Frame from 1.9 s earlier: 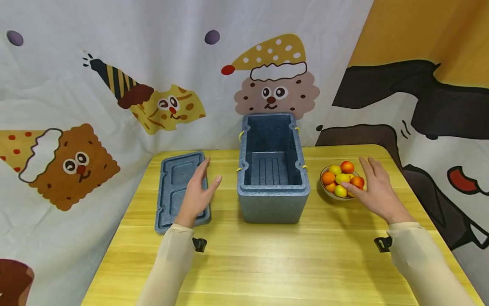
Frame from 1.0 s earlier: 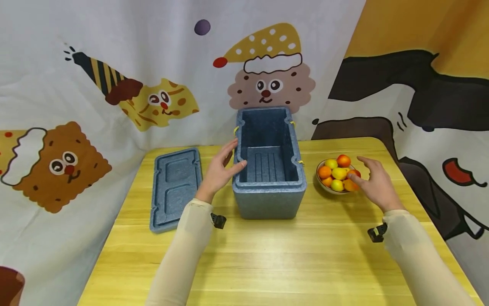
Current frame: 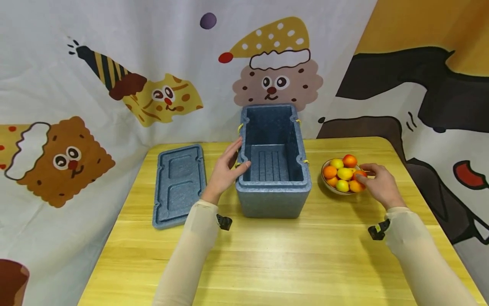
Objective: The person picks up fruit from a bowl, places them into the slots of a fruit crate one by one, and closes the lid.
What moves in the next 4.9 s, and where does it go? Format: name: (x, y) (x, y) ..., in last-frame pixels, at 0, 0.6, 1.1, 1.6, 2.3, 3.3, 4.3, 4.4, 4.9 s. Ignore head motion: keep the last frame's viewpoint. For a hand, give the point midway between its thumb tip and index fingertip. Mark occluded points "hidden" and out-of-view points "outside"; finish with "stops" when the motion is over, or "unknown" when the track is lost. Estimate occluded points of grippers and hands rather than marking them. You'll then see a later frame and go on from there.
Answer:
orange-red peach: (361, 176) (359, 176) (359, 174) (366, 168) (355, 140) (286, 106) (276, 109) (275, 109) (272, 105)
right hand: (361, 170) (361, 171) (362, 168) (372, 164) (362, 136) (291, 102) (278, 108) (277, 108) (277, 104)

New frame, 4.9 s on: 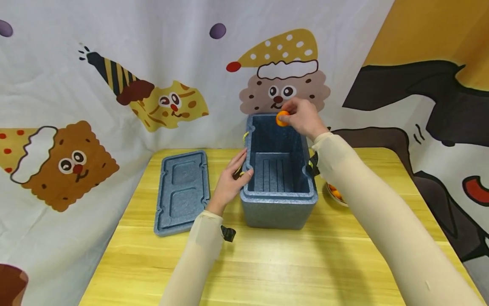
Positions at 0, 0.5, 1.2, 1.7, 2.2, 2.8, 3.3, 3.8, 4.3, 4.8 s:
orange-red peach: (283, 118) (259, 166) stops
orange-yellow peach: (356, 198) (356, 198) (356, 198) (356, 198) (356, 198) (351, 196) (356, 195) (360, 193) (365, 169) (328, 120)
right hand: (284, 113) (283, 111) (329, 117) (368, 154) (371, 181) (361, 193) (362, 193) (367, 190) (371, 164) (333, 115)

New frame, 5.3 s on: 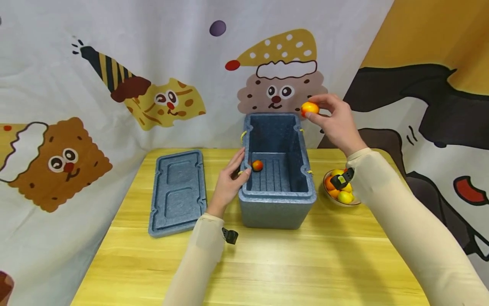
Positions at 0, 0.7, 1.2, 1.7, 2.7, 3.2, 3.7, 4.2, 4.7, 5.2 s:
orange-yellow peach: (309, 110) (296, 110) (283, 117) (284, 117) (281, 153) stops
right hand: (309, 106) (298, 106) (283, 114) (283, 114) (287, 114) (305, 116) (347, 132) (358, 144) (360, 154) (351, 163)

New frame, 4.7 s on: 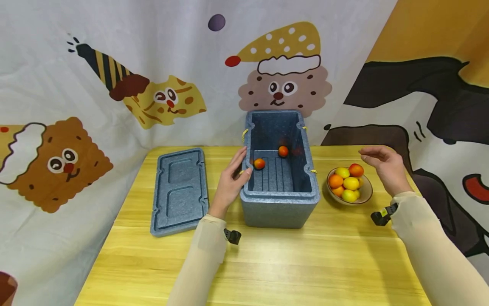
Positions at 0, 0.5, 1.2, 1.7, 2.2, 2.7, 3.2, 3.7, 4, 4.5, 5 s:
red-orange peach: (356, 170) (356, 170) (356, 171) (358, 170) (368, 160) (368, 146) (350, 126) (309, 111) (303, 116) (290, 124) (290, 129)
right hand: (365, 152) (356, 161) (354, 166) (358, 164) (372, 156) (373, 140) (352, 119) (311, 103) (301, 111) (287, 121) (283, 127)

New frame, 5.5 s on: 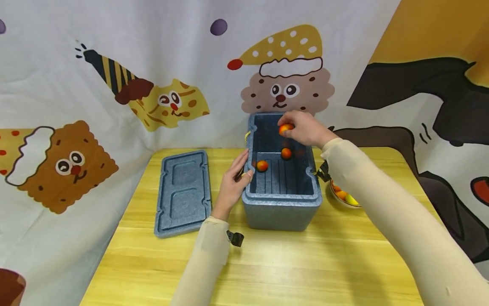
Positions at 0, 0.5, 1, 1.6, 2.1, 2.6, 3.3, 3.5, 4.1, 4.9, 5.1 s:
red-orange peach: (286, 130) (270, 166) stops
right hand: (282, 129) (289, 119) (288, 125) (321, 125) (356, 155) (350, 181) (356, 185) (355, 185) (356, 184) (362, 183) (363, 180)

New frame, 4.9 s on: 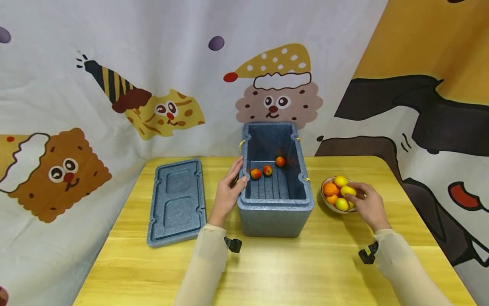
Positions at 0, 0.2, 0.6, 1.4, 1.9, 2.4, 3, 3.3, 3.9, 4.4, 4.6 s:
yellow lemon: (348, 192) (348, 190) (351, 161) (322, 125) (307, 124) (293, 123) (285, 127) (285, 130) (283, 131) (274, 164) (274, 164)
right hand: (350, 189) (351, 186) (354, 159) (324, 123) (310, 120) (295, 120) (287, 124) (287, 127) stops

